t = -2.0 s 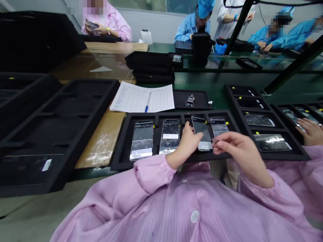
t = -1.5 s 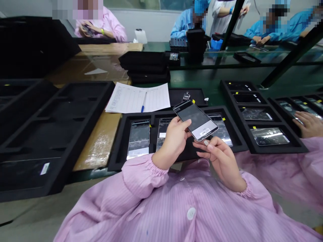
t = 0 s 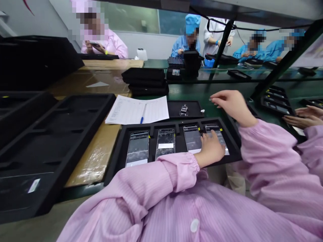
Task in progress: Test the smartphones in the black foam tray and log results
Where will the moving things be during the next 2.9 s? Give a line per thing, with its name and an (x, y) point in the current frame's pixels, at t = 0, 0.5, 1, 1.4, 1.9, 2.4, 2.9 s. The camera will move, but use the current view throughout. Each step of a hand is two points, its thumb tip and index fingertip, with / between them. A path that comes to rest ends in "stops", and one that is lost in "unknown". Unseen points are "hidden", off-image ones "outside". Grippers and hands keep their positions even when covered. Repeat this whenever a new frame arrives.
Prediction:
smartphone with yellow tab: (216, 138) (225, 130) (226, 125) (224, 127) (220, 137) (218, 139) (218, 139)
small metal USB dongle: (211, 100) (233, 152) (234, 150) (234, 152) hidden hidden hidden
left hand: (223, 145)/(212, 131) (220, 130)/(217, 125) (219, 125)/(215, 117) (220, 128)/(215, 121) (224, 134)/(218, 126) (163, 141)/(168, 135) (117, 156)/(123, 145)
right hand: (212, 99)/(210, 100) (234, 152)/(235, 157) (236, 150)/(238, 158) (232, 152)/(232, 155) (233, 153)/(229, 162) (205, 154)/(202, 151) (184, 153)/(183, 145)

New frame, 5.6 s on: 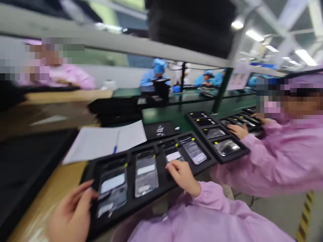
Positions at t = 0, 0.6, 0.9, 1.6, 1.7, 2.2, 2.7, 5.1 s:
left hand: (93, 181)/(94, 181) (111, 190)/(114, 178) (109, 191)/(112, 176) (99, 194)/(102, 181) (99, 195)/(102, 181) (99, 194)/(101, 180) (93, 198)/(103, 184) (102, 223)/(113, 197)
right hand: (167, 167)/(165, 174) (172, 157)/(171, 153) (158, 180)/(150, 178) (158, 184)/(147, 176) (159, 182)/(148, 174) (162, 178)/(154, 170) (161, 188)/(154, 195) (194, 164)/(188, 165)

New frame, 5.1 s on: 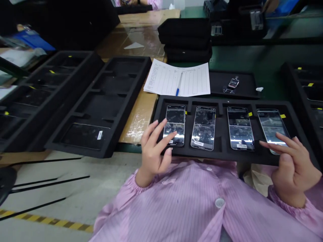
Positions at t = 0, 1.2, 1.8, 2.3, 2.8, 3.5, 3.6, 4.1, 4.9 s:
left hand: (169, 149)/(178, 134) (167, 124)/(171, 117) (168, 122)/(170, 115) (167, 120)/(167, 111) (165, 117)/(163, 110) unknown
right hand: (284, 154)/(267, 147) (271, 135)/(265, 130) (305, 139)/(293, 131) (302, 140)/(307, 129) (293, 136)/(294, 125) (284, 137)/(288, 125) (283, 137)/(286, 125) (282, 137)/(278, 128) (295, 153)/(284, 145)

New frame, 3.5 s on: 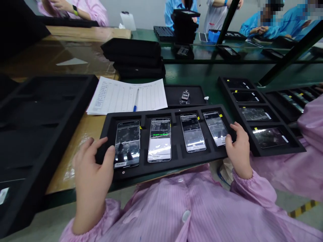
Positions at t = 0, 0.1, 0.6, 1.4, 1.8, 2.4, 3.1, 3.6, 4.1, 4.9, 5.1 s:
smartphone with yellow tab: (128, 144) (128, 144) (128, 144) (128, 144) (128, 144) (128, 144) (127, 140) (107, 141) (101, 139) (128, 145) (128, 145)
smartphone with yellow tab: (160, 140) (160, 140) (160, 140) (160, 140) (160, 140) (160, 140) (160, 140) (160, 140) (160, 140) (162, 138) (159, 130)
right hand: (229, 135)/(229, 125) (228, 135)/(229, 125) (228, 135)/(225, 129) (238, 146)/(231, 142) (236, 145)/(227, 136) (206, 144)/(199, 139) (144, 177)/(149, 169) (151, 170)/(154, 170) (178, 148)/(180, 156) (189, 154)/(196, 158) (179, 163)/(183, 160)

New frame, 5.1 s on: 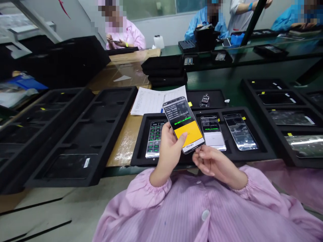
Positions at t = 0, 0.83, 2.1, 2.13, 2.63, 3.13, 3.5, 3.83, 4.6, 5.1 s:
smartphone with yellow tab: (183, 124) (187, 134) stops
smartphone with yellow tab: (213, 133) (213, 133) (202, 111) (199, 112) (212, 134) stops
smartphone with yellow tab: (240, 132) (240, 132) (240, 132) (240, 132) (240, 132) (244, 128) (253, 118) (239, 120) (237, 132) (237, 132)
small metal USB dongle: hidden hidden (224, 145) (231, 143) hidden hidden hidden hidden hidden hidden
small metal USB dongle: (195, 151) (240, 133) hidden hidden hidden hidden hidden hidden hidden hidden
left hand: (187, 131)/(175, 122) (191, 134)/(186, 123) (209, 122)/(197, 110) (208, 123)/(198, 110) (236, 144)/(231, 122) (250, 131)/(238, 118) (253, 125)/(244, 109) (241, 120)/(233, 106) (138, 130)/(119, 117) (141, 130)/(124, 124)
right hand: (199, 156)/(202, 155) (243, 132)/(245, 142) (230, 143)/(229, 152) (237, 141)/(235, 150) (279, 135)/(273, 141) (270, 156)/(274, 165) (257, 145)/(253, 151) (286, 145)/(284, 154) (216, 86)/(217, 90) (279, 97)/(257, 108)

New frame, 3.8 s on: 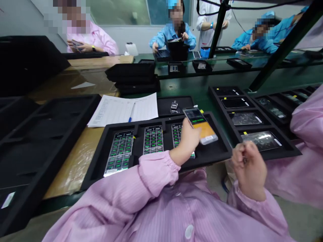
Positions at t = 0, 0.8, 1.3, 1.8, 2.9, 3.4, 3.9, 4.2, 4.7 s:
smartphone with yellow tab: (200, 126) (202, 137) stops
left hand: (202, 125)/(195, 112) (74, 151)/(47, 138) (95, 147)/(73, 142) unknown
right hand: (234, 146)/(235, 154) (184, 94)/(183, 97) (220, 104)/(211, 114) (218, 129)/(214, 137) unknown

